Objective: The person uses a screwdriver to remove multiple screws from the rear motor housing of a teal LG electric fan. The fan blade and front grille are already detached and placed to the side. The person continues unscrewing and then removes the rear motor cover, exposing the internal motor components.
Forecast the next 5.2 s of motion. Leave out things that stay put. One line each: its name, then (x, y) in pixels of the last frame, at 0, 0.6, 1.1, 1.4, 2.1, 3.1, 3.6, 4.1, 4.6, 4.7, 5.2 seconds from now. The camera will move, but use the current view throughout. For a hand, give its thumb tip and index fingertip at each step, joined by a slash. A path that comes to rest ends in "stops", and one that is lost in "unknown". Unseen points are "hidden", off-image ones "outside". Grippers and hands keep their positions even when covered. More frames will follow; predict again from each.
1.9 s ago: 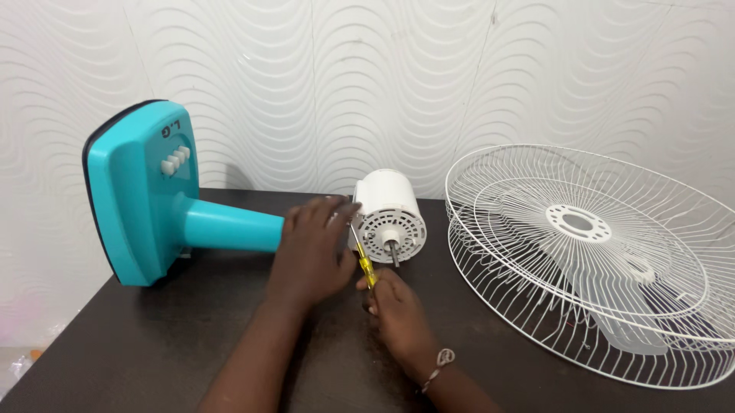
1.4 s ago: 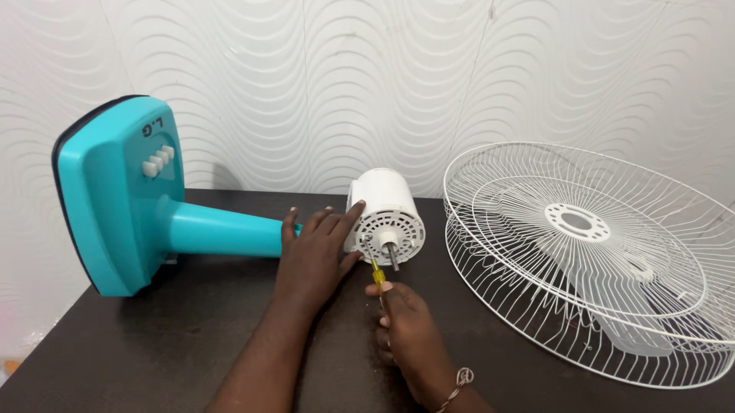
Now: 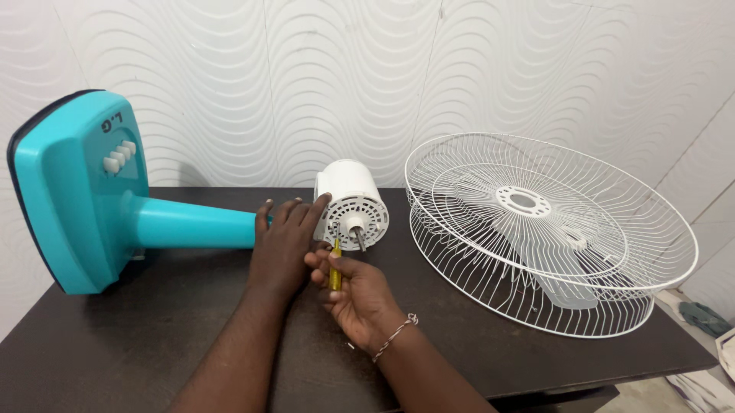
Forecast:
right hand: (335, 256)/(320, 256) (333, 256)/(325, 263) (337, 251)/(320, 248) (331, 245)/(328, 244) (330, 245)/(327, 248) (334, 247)/(323, 245) (337, 248)/(318, 242) (334, 242)/(330, 245) (328, 243)/(321, 240) stops

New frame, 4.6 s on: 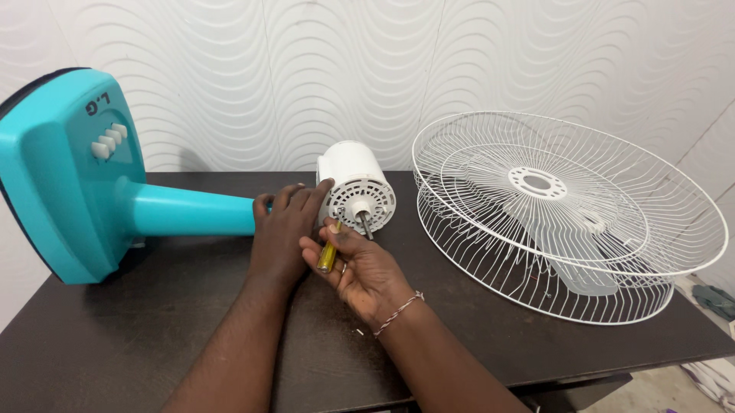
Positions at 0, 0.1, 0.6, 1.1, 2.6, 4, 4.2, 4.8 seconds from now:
yellow-handled screwdriver: (330, 248) (329, 248) (350, 252) (339, 253) (365, 239) (363, 229) stops
left hand: (326, 225)/(326, 179) (324, 227)/(326, 179) (327, 227)/(327, 180) (319, 223)/(326, 180) (331, 220)/(337, 205) (339, 220)/(335, 211) (338, 223)/(337, 212) (305, 239)/(302, 229)
right hand: (330, 228)/(323, 224) (330, 230)/(326, 227) (343, 232)/(329, 223) (341, 240)/(321, 229) (353, 244)/(362, 237) (354, 234)/(360, 224) stops

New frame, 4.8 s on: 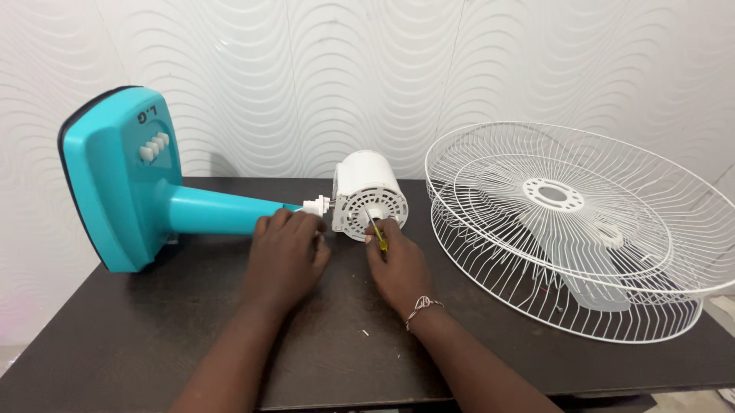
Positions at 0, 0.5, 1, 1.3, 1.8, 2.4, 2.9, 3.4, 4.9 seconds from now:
yellow-handled screwdriver: (379, 235) (379, 240) (380, 239) (379, 238) (381, 242) (393, 228) (362, 247) (342, 274) (356, 289)
left hand: (322, 241)/(320, 232) (278, 244)/(279, 238) (268, 246)/(268, 241) (269, 252)/(269, 247) (261, 243)/(261, 240) (328, 228)/(327, 205) (306, 214)/(296, 197) (302, 211)/(297, 203) (304, 222)/(295, 195)
right hand: (369, 239)/(375, 232) (367, 241)/(372, 235) (368, 247)/(373, 239) (368, 243)/(371, 235) (366, 242)/(373, 232) (390, 232)/(391, 237) (360, 260)/(353, 232) (336, 282)/(339, 262) (377, 248)/(385, 210)

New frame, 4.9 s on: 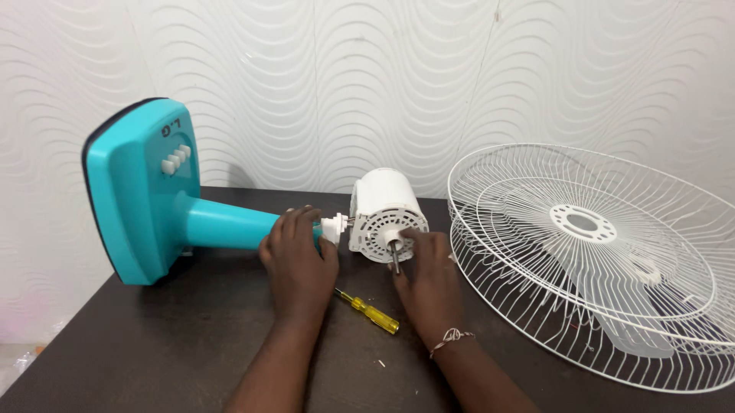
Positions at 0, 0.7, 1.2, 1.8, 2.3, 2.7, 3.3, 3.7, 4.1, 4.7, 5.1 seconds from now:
white fan motor housing with vented cover: (388, 215) (378, 221) (373, 213) (390, 224) (394, 221) stops
teal fan base and stand: (170, 211) (165, 215) (163, 207) (170, 206) (175, 205) (175, 205) (179, 199) stops
left hand: (322, 240)/(314, 212) (340, 256)/(321, 210) (336, 232)/(322, 199) (354, 234)/(338, 196) (370, 238)/(348, 202) (364, 237)/(350, 203) (400, 213)/(371, 177) (403, 232)/(366, 188) (389, 230)/(361, 190) (394, 231)/(360, 195) (392, 232)/(360, 198)
right hand: (395, 270)/(406, 231) (380, 253)/(374, 236) (377, 184)/(377, 178) (388, 162)/(393, 162) (391, 171)/(398, 166) (385, 187)/(400, 169) (399, 180)/(403, 164) (386, 188)/(404, 169) (357, 209)/(375, 164) (360, 196)/(380, 169) (356, 194)/(380, 167)

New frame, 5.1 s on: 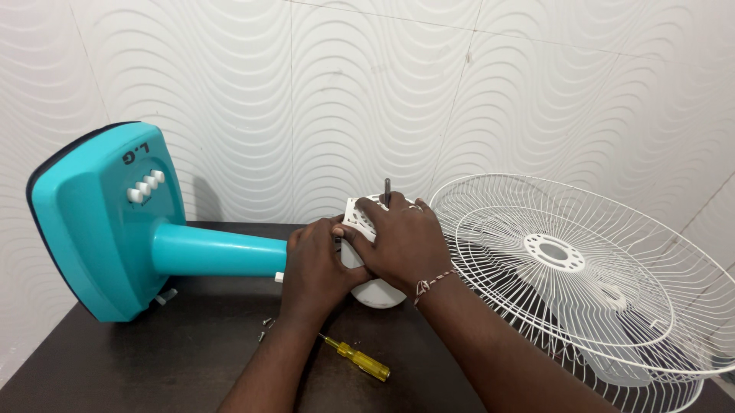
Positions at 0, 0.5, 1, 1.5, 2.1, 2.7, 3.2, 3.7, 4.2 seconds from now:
left hand: (375, 266)/(342, 232) (379, 269)/(344, 229) (380, 268)/(344, 227) (384, 273)/(343, 223) (384, 272)/(343, 225) (389, 276)/(344, 225) (391, 272)/(340, 215) (392, 272)/(339, 207) (395, 274)/(342, 209)
right hand: (340, 230)/(363, 201) (342, 228)/(365, 202) (340, 228)/(364, 204) (343, 224)/(371, 202) (347, 224)/(374, 204) (347, 226)/(372, 204) (343, 237)/(373, 204) (363, 251)/(376, 185) (370, 245)/(377, 210)

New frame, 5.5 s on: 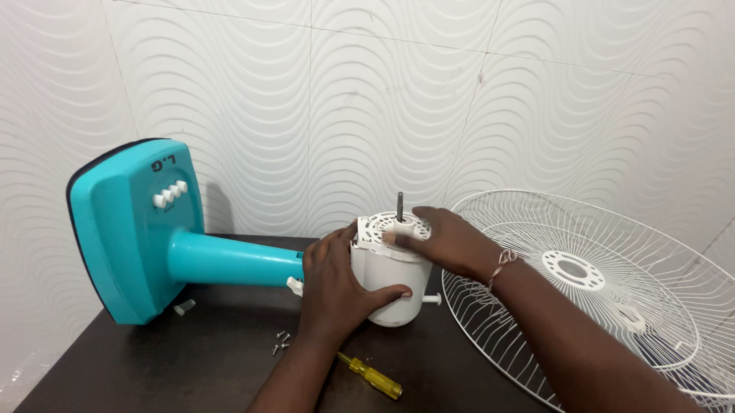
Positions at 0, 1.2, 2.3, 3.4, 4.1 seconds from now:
right hand: (390, 238)/(419, 212) (382, 248)/(408, 227) (385, 233)/(377, 229) (339, 222)/(377, 228) (350, 230)/(371, 237)

